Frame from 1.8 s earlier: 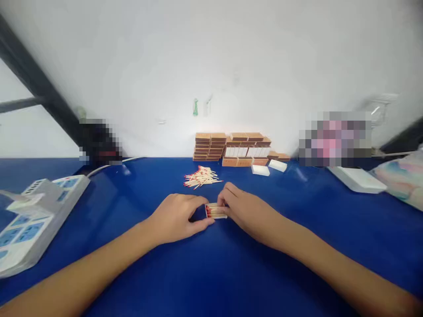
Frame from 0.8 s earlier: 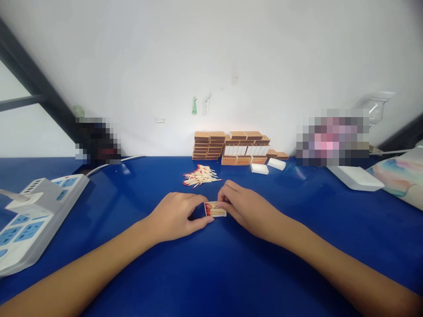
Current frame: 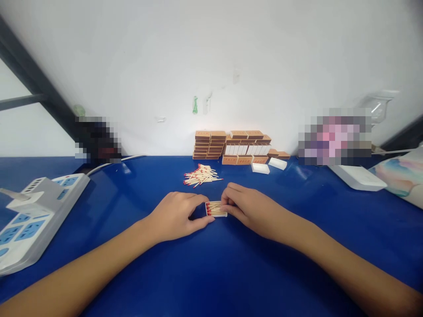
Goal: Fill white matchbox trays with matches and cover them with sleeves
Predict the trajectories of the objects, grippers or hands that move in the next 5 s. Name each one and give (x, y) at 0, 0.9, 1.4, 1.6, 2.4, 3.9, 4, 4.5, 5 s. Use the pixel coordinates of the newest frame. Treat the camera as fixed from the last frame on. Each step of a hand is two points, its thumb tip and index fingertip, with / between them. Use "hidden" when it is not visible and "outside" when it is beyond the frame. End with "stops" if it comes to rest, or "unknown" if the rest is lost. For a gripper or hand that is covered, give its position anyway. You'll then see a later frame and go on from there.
white matchbox tray with matches: (216, 209) (217, 211) (217, 211) (217, 201) (213, 203) (223, 223) (223, 222) (222, 221) (216, 209)
brown matchbox sleeve: (274, 152) (274, 152) (274, 152) (274, 152) hidden (248, 186) stops
left hand: (211, 218)/(209, 205) (212, 219)/(210, 208) (212, 219)/(209, 208) (211, 212)/(207, 199) (210, 211)/(206, 201) (220, 235)/(217, 219) (219, 234)/(216, 220) (218, 233)/(213, 220) (212, 220)/(208, 208)
right hand: (225, 204)/(228, 209) (219, 208)/(223, 212) (222, 206)/(220, 214) (237, 175)/(237, 180) unknown

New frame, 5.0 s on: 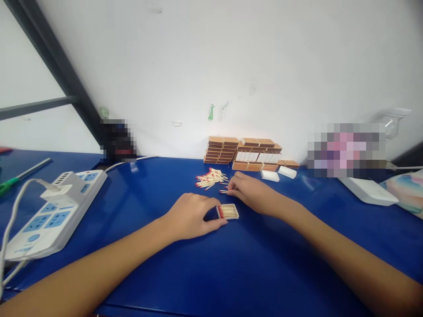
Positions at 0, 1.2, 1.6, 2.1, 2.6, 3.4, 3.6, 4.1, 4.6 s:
white matchbox tray with matches: (228, 211) (228, 210) (227, 209) (228, 212) (228, 213) (228, 211) (229, 211) (230, 215) (230, 221)
red-tipped matchstick: (225, 191) (226, 206) (226, 207) hidden hidden hidden hidden hidden hidden
left hand: (225, 222)/(220, 210) (225, 219)/(220, 207) (225, 219)/(219, 208) (225, 220)/(219, 211) (226, 220)/(220, 210) (225, 221)/(221, 208) (226, 221)/(220, 209) (225, 225)/(223, 212) (226, 221)/(223, 201)
right hand: (230, 189)/(232, 194) (234, 206)/(237, 211) (233, 205)/(236, 212) (230, 207)/(231, 213) (230, 207)/(232, 212) (236, 207)/(242, 214) (233, 207)/(240, 214) (238, 162)/(237, 158) (231, 149)/(236, 139)

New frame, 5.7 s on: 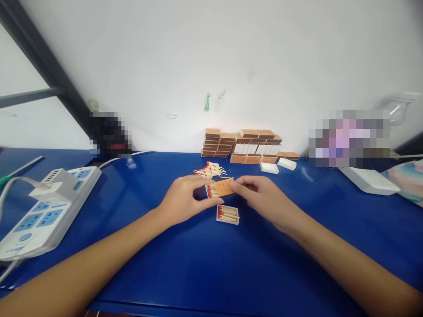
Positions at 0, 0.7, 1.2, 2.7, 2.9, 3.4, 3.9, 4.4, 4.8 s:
white matchbox tray with matches: (215, 189) (214, 196) (213, 194) (213, 195) (214, 195) (213, 195) (213, 195) (213, 195) (217, 202)
brown matchbox sleeve: (225, 187) (227, 196) stops
red-tipped matchstick: (230, 182) (230, 182) (226, 181) (216, 189) (214, 191) hidden hidden hidden hidden
left hand: (222, 201)/(220, 187) (214, 206)/(209, 195) (211, 203)/(205, 196) (211, 203)/(205, 197) (211, 203)/(204, 196) (211, 203)/(204, 196) (212, 203)/(204, 196) (213, 204)/(206, 196) (215, 211)/(208, 202)
right hand: (226, 183)/(232, 195) (244, 179)/(249, 183) (231, 179)/(236, 184) (224, 189)/(220, 189) (222, 187)/(219, 191) (226, 192)/(221, 198) (225, 198)/(224, 201) (218, 184)/(220, 188) (215, 172)/(217, 171)

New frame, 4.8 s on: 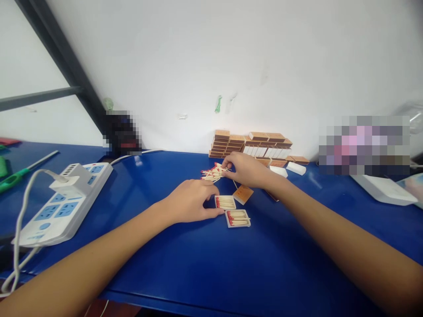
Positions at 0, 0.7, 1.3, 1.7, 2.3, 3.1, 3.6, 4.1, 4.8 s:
white matchbox tray with matches: (225, 203) (222, 198) (219, 193) stops
red-tipped matchstick: (221, 168) (224, 168) (218, 187) (221, 191) (220, 190) hidden hidden hidden hidden
left hand: (223, 211)/(215, 202) (221, 206)/(213, 199) (217, 200)/(207, 194) (218, 200)/(205, 196) (218, 201)/(208, 195) (218, 201)/(206, 196) (219, 201)/(209, 196) stops
right hand: (223, 173)/(225, 172) (225, 172)/(230, 176) (223, 188)/(227, 190) (230, 190)/(233, 191) (227, 189)/(229, 192) (228, 186)/(233, 191) (224, 188)/(227, 193) (218, 191)/(221, 196) (231, 186)/(239, 187)

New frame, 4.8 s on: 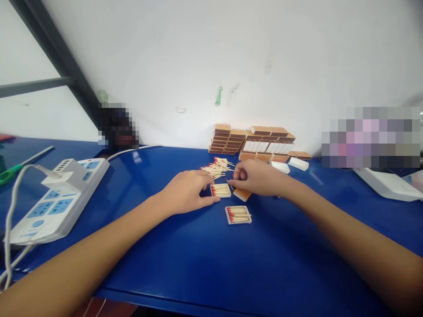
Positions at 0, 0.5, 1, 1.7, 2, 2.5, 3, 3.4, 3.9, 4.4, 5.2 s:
white matchbox tray with matches: (221, 190) (221, 190) (220, 189) (220, 192) (220, 192) (220, 191) (219, 192) (219, 192) (220, 193) (224, 198) (221, 192)
red-tipped matchstick: (229, 181) (231, 180) (229, 179) (220, 188) hidden hidden hidden hidden hidden hidden hidden
red-tipped matchstick: hidden hidden hidden hidden hidden hidden hidden (219, 160) (222, 161) (222, 162) (221, 179)
left hand: (219, 199)/(210, 193) (219, 198)/(209, 192) (219, 198)/(209, 192) (219, 199)/(205, 195) (219, 200)/(204, 195) (219, 200)/(204, 195) (219, 199)/(204, 195) (218, 200)/(206, 195) (220, 202)/(210, 195) (223, 207)/(214, 199) (220, 201)/(209, 196)
right hand: (232, 182)/(240, 182) (233, 183)/(239, 184) (236, 183)/(238, 187) (223, 187)/(227, 188) (221, 188)/(227, 191) (236, 170)/(239, 173) (232, 164)/(233, 165) (221, 160)/(223, 163) (225, 164)/(230, 167) (226, 165)/(231, 167) (226, 181)/(233, 184)

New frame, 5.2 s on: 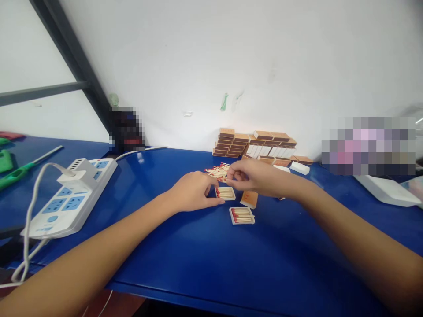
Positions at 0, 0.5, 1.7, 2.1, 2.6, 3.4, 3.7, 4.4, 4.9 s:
red-tipped matchstick: (225, 180) (224, 190) hidden hidden hidden hidden hidden hidden hidden
left hand: (225, 202)/(214, 197) (225, 202)/(212, 197) (225, 199)/(224, 182) (238, 218)/(233, 213) (241, 220)/(232, 207) (237, 218)/(230, 208) (237, 219)/(229, 208) stops
right hand: (230, 183)/(237, 185) (228, 191)/(237, 197) (251, 217)/(262, 218) (247, 212)/(255, 219) (245, 207)/(250, 214) (242, 203)/(249, 210) (241, 176)/(248, 179) (247, 177)/(248, 179) (239, 173)/(241, 175)

